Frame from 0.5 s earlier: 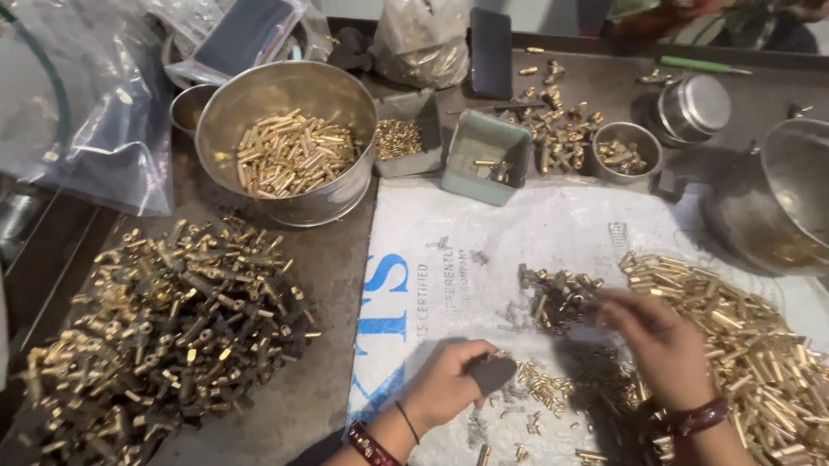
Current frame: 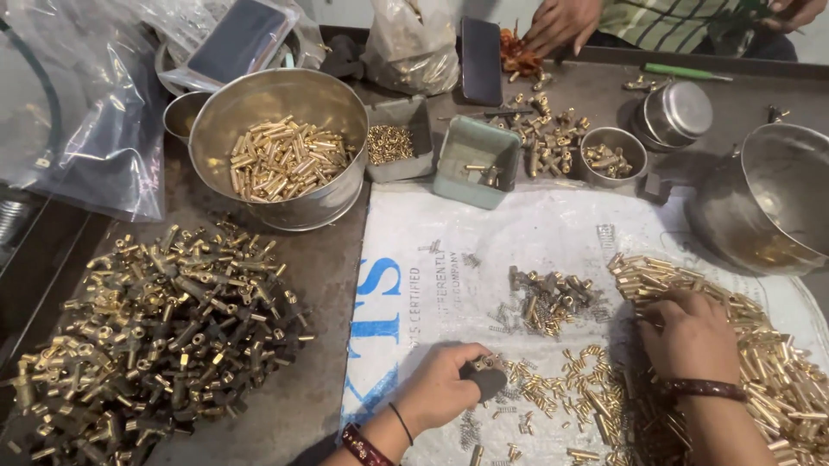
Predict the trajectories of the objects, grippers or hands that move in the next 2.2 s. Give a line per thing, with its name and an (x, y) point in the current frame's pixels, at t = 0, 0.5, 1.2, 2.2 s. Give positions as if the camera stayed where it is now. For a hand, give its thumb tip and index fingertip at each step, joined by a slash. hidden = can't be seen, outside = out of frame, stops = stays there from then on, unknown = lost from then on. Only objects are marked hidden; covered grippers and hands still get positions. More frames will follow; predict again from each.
dark grey rubber-based valve part: (484, 379) (478, 367) (473, 356) (460, 335)
left hand: (494, 381)/(498, 372) (488, 383)/(499, 371) (486, 353)/(489, 370) (460, 337)/(479, 350)
right hand: (644, 322)/(655, 304) (524, 352)/(518, 337) (501, 373)/(502, 354) (482, 356)/(485, 343)

